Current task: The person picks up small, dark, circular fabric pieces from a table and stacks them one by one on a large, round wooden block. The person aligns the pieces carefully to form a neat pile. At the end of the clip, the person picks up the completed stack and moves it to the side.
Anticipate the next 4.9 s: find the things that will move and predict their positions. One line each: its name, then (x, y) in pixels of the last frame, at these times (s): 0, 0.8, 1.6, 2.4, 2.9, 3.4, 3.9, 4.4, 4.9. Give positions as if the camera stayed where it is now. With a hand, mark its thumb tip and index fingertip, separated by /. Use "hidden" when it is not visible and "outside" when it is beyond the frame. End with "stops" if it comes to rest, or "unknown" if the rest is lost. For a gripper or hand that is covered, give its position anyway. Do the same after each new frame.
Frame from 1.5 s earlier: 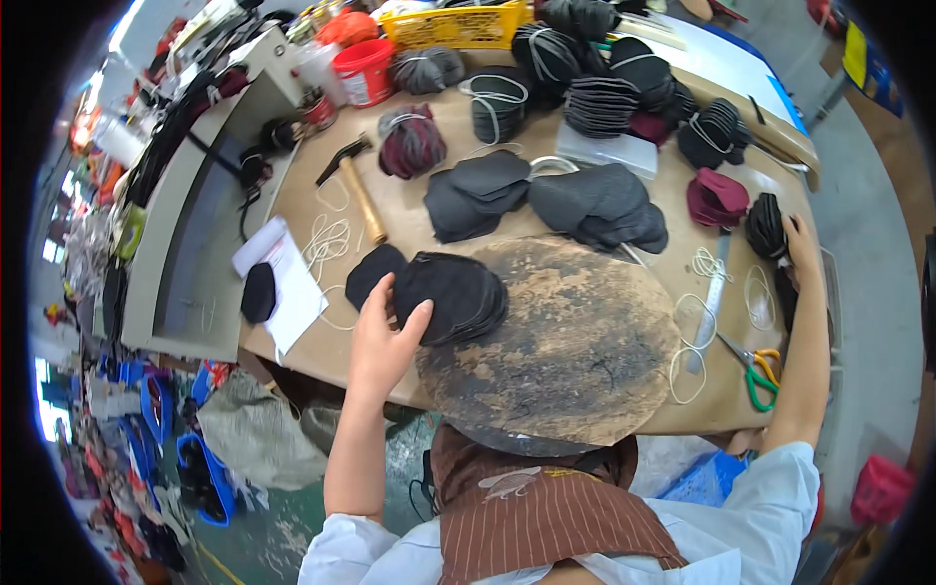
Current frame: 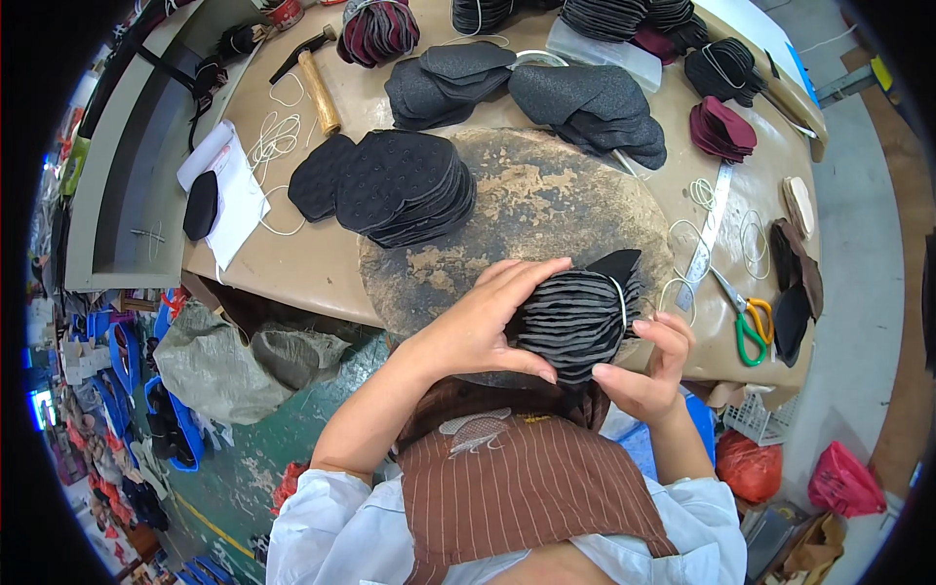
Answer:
tied bundle of black fabric pieces: (573, 317) (578, 319) (580, 322) (579, 323) (579, 327) (580, 329) (582, 338) (729, 55) (691, 79)
large stack of black fabric pieces: (405, 187) (405, 187) (405, 187) (405, 187) (405, 187) (405, 187) (405, 187) (405, 187) (389, 205)
right hand: (594, 369)/(595, 368) (599, 365)/(591, 361) (594, 370)/(586, 365) (605, 359)/(590, 346) (612, 363)/(595, 325) (606, 362)/(590, 341) (596, 361)/(581, 348) (759, 55)/(783, 49) (413, 222)/(424, 164)

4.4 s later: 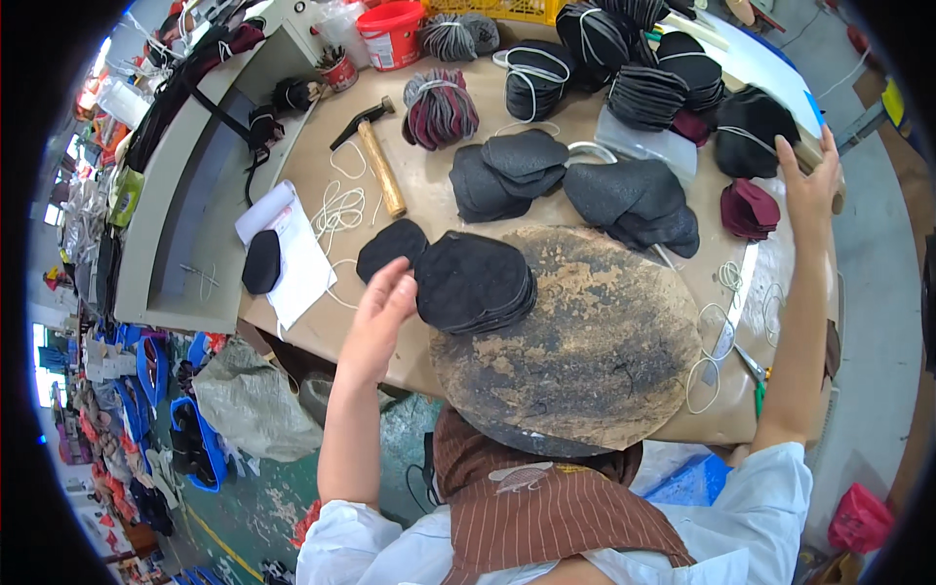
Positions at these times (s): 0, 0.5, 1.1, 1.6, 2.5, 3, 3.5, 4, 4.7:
tied bundle of black fabric pieces: (753, 135) (727, 166) stops
large stack of black fabric pieces: (474, 282) (457, 298) (488, 356) (497, 341) (612, 314) (629, 276) (595, 256) (742, 105) (742, 105)
white elastic string loop: (771, 309) (771, 309) (762, 304) (751, 308) (694, 331) (632, 278) (610, 248) (744, 92) (744, 92)
left hand: (409, 278)/(404, 260) (456, 302)/(450, 264) (463, 391)/(445, 305) (463, 302)/(507, 279) (606, 315)/(596, 268) (631, 327)/(606, 252) (617, 313)/(601, 244) (605, 342)/(570, 263) (581, 397)/(582, 366)
right hand: (780, 143)/(802, 129) (478, 314)/(484, 257) (748, 316)/(760, 313) (750, 308)/(756, 306) (655, 419)/(690, 256) (714, 329)/(680, 243) (676, 353)/(617, 319) (794, 117)/(788, 115) (814, 136)/(797, 133)

